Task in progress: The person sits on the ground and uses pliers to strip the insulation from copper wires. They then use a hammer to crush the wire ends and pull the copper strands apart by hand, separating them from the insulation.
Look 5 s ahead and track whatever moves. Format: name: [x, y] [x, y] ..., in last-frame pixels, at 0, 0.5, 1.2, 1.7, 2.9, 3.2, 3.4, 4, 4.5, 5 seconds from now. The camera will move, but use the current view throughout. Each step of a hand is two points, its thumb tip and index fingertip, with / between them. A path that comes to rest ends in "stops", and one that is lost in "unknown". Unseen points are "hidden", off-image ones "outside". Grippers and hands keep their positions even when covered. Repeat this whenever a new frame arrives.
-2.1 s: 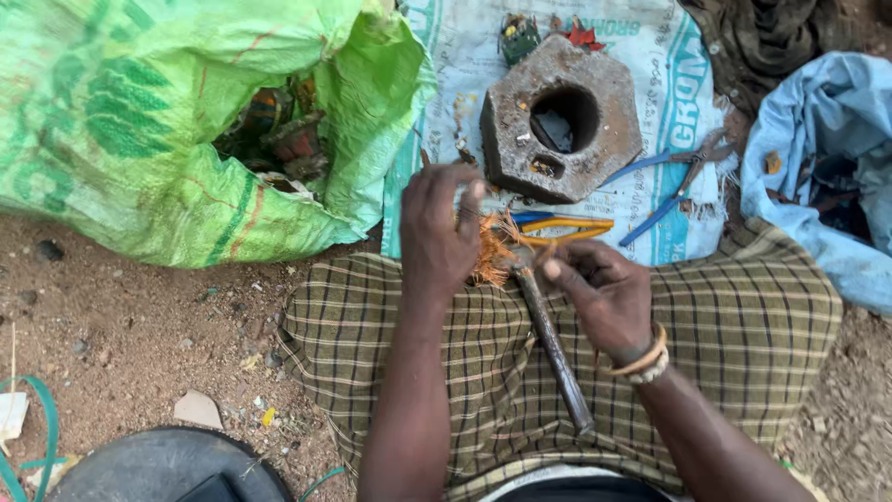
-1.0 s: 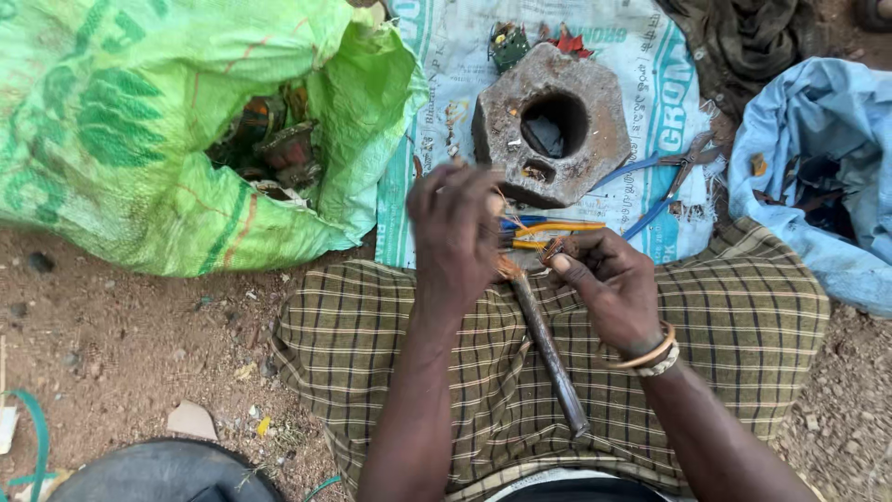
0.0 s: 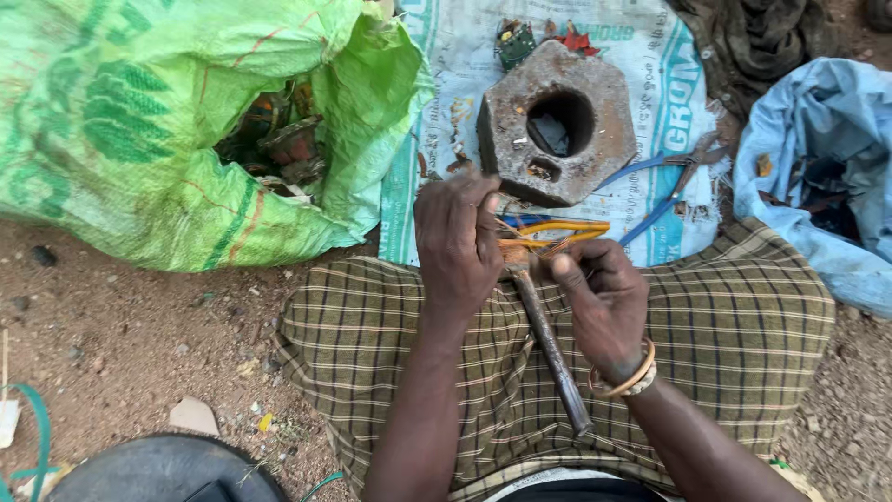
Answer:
metal-handled hammer: [548, 342] [548, 342] [548, 342] [548, 342] [548, 342] [545, 345] [556, 326] [574, 240] [579, 241] [592, 239]
small copper-wound coil piece: [552, 255] [563, 235] [565, 220] [564, 229] [527, 170] [519, 171] [518, 164] [504, 162] [508, 159] [510, 157]
left hand: [496, 196]/[496, 178] [553, 234]/[546, 223] [556, 225]/[544, 221] [568, 246]/[565, 216] [513, 175]/[506, 174] [499, 178]/[495, 171] stops
right hand: [562, 261]/[564, 255] [567, 247]/[577, 232] [569, 234]/[579, 214] [578, 235]/[586, 221] [566, 229]/[570, 202] [528, 322]/[538, 300] [536, 295]/[526, 296] [549, 230]/[565, 164] [548, 230]/[553, 165] [559, 227]/[571, 175]

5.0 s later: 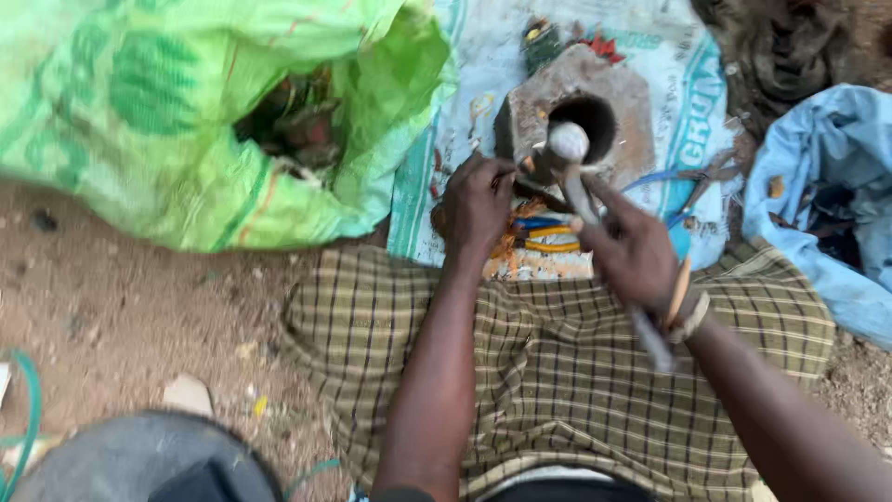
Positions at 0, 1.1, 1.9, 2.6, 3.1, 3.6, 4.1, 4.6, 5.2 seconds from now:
metal-handled hammer: [609, 247] [591, 360] stops
small copper-wound coil piece: [525, 165] [588, 236] [597, 245] [639, 243] [609, 256] [599, 233] [587, 231] [589, 232] [583, 250]
left hand: [509, 183]/[510, 174] [580, 230]/[577, 235] [590, 252]/[592, 236] [634, 253]/[646, 233] [607, 259]/[601, 251] [552, 201]/[538, 200] [583, 234]/[579, 218] [588, 254]/[566, 251] [495, 173]/[456, 147]
right hand: [574, 234]/[587, 185] [587, 248]/[600, 236] [600, 257]/[602, 234] [648, 233]/[636, 212] [600, 257]/[602, 240] [601, 235]/[587, 247] [590, 240]/[579, 234] [585, 240]/[578, 236] [588, 256]/[578, 264]

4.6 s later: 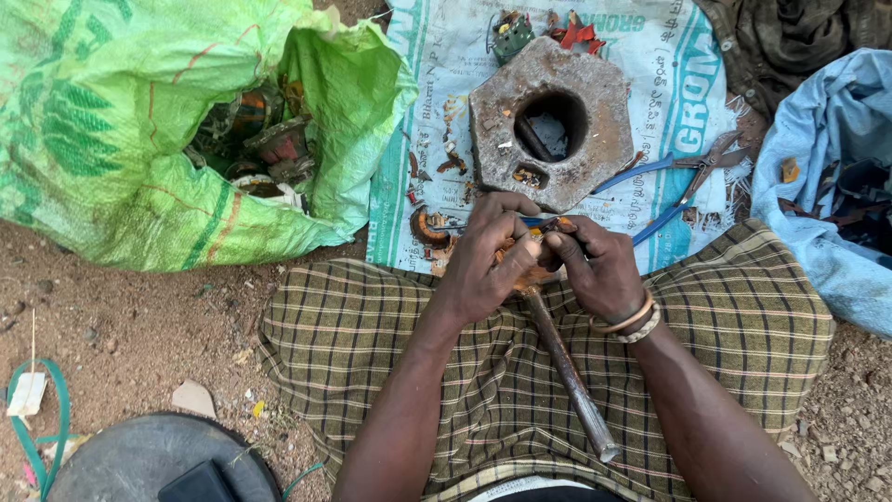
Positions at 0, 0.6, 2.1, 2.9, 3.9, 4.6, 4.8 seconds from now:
small copper-wound coil piece: [551, 229] [554, 246] [562, 242] [567, 240] [555, 238] stops
left hand: [544, 253]/[522, 250] [430, 177]/[384, 154] [541, 253]/[536, 238] [526, 251]/[543, 234] [529, 231]/[530, 227] [557, 260]/[536, 245] [541, 256]/[528, 255]
right hand: [551, 237]/[546, 232] [557, 253]/[550, 261] [563, 255]/[559, 259] [585, 241]/[560, 255] [565, 251]/[563, 229] [564, 249]/[563, 221] [568, 243]/[569, 221]

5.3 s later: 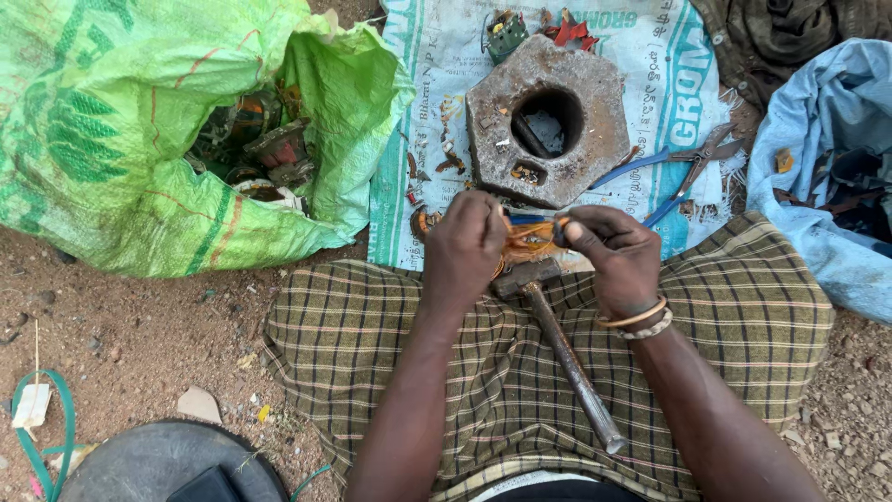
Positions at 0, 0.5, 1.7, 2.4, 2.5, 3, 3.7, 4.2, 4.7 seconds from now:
small copper-wound coil piece: [562, 230] [557, 229] [550, 231] [551, 223] [551, 226] [548, 231] [542, 227] [545, 229] [549, 224]
left hand: [498, 212]/[495, 213] [547, 238]/[536, 232] [547, 240]/[551, 225] [540, 228]/[545, 221] [541, 232]/[547, 211] [537, 236]/[548, 216] [534, 232]/[542, 214] [541, 236]/[543, 223] [539, 236]/[534, 228]
right hand: [569, 231]/[572, 212] [561, 237]/[557, 220] [556, 241]/[541, 245] [554, 234]/[549, 220] [553, 238]/[553, 217] [551, 240]/[559, 220] [550, 238]/[554, 235] [551, 239]/[553, 227] [546, 244]/[551, 227]

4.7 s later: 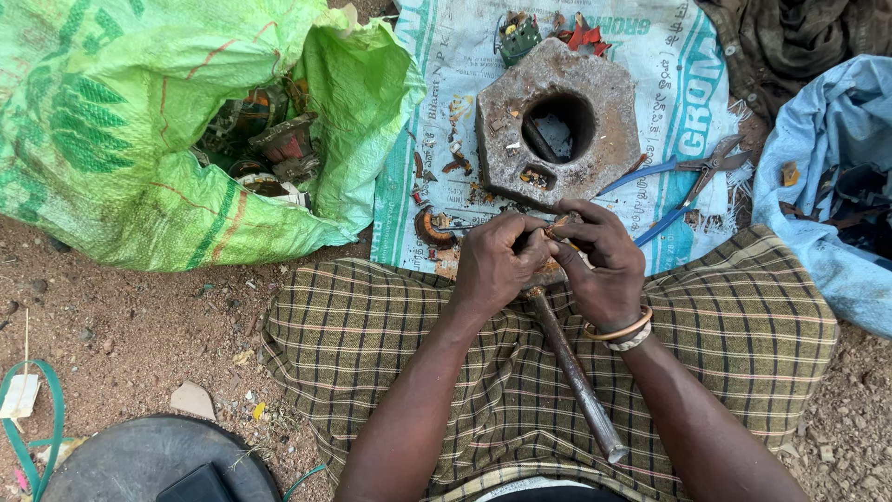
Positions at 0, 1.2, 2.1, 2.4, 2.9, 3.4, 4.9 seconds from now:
small copper-wound coil piece: [556, 227] [563, 235] [558, 242] [558, 244] [552, 248] [557, 248] [562, 243]
left hand: [545, 239]/[540, 231] [551, 254]/[545, 238] [549, 262]/[543, 247] [556, 253]/[538, 251] [544, 248]/[532, 244] [495, 219]/[507, 210] [552, 252]/[540, 249]
right hand: [552, 247]/[559, 230] [567, 252]/[572, 218] [565, 258]/[563, 224] [553, 264]/[552, 227] [552, 260]/[549, 231] [553, 253]/[560, 241] [564, 251]/[561, 228]

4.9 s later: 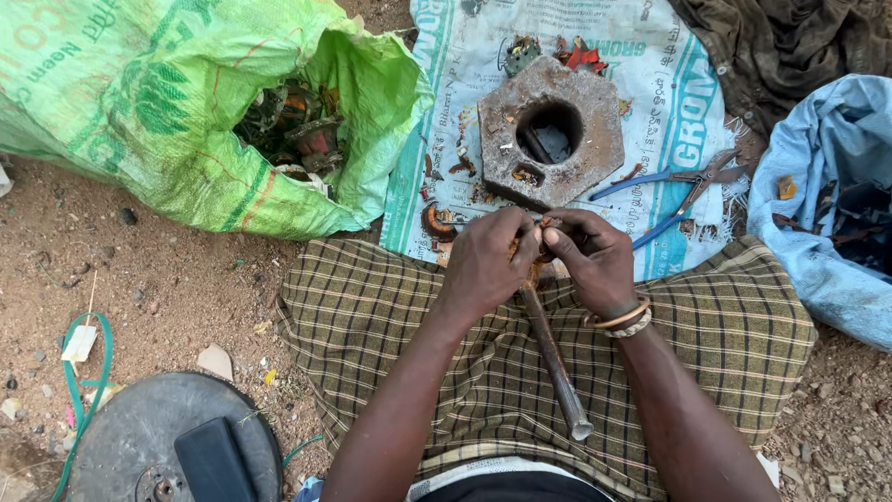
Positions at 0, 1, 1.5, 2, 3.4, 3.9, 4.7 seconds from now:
left hand: [533, 235]/[523, 231] [553, 237]/[548, 220] [537, 233]/[531, 222] [490, 190]/[483, 192] [458, 196]/[459, 192] [537, 253]/[519, 239] [463, 198]/[444, 152]
right hand: [548, 238]/[548, 218] [566, 228]/[563, 215] [551, 237]/[558, 209] [551, 238]/[562, 227] [557, 238]/[560, 223] [555, 242]/[560, 210] [564, 238]/[568, 218]

